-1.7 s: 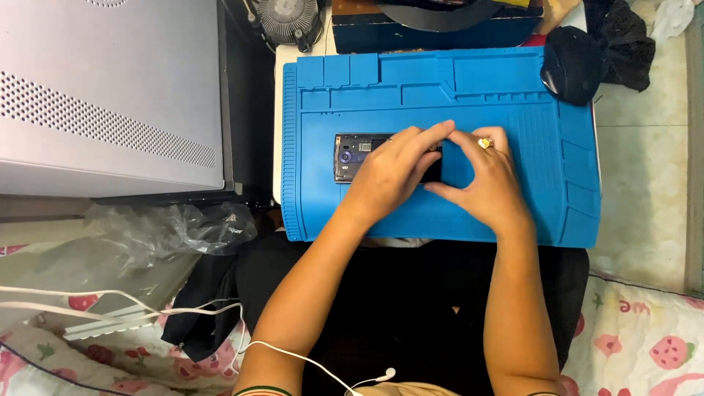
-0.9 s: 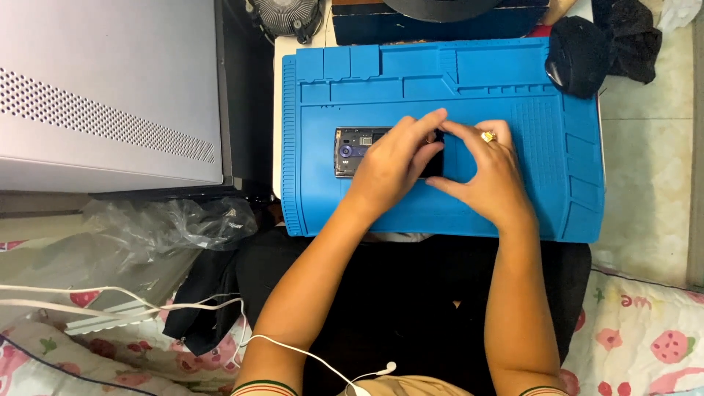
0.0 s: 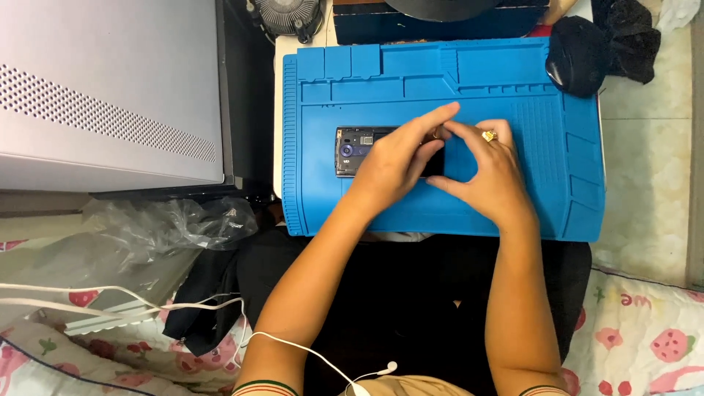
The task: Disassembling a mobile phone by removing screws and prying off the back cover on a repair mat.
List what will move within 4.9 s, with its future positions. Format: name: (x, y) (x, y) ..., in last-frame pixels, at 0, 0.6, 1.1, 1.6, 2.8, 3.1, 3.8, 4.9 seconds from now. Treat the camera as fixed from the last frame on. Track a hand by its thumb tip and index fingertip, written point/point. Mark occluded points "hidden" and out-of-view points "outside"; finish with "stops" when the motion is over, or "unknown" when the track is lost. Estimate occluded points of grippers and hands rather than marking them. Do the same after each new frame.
small precision screwdriver: (438, 132) (431, 129) (419, 122) (443, 137) (440, 136) (433, 131) (299, 74) (302, 78)
left hand: (442, 142)/(454, 108) (437, 141)/(444, 105) (427, 136)/(422, 102) (434, 145)/(452, 118) (438, 148)/(456, 113) (435, 144)/(442, 105) (311, 83)/(309, 80) (314, 82)/(313, 82)

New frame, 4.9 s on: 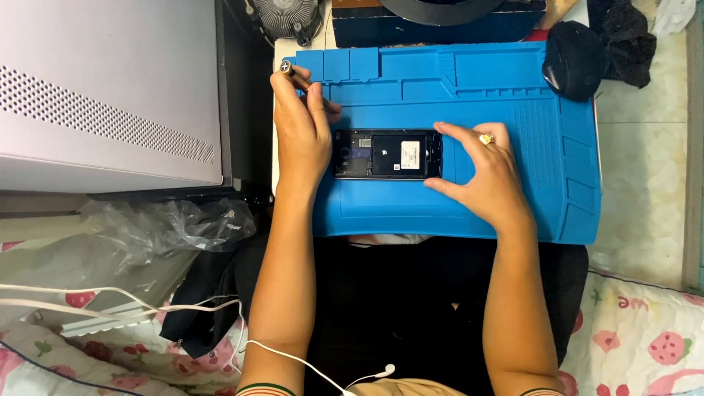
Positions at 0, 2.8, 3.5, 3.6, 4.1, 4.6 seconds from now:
small precision screwdriver: (299, 81) (324, 126) (318, 110) stops
left hand: (311, 85)/(310, 85) (315, 116)/(308, 120) (323, 113)/(314, 84) (325, 120)/(315, 85) (320, 123)/(299, 83) (323, 125)/(307, 84)

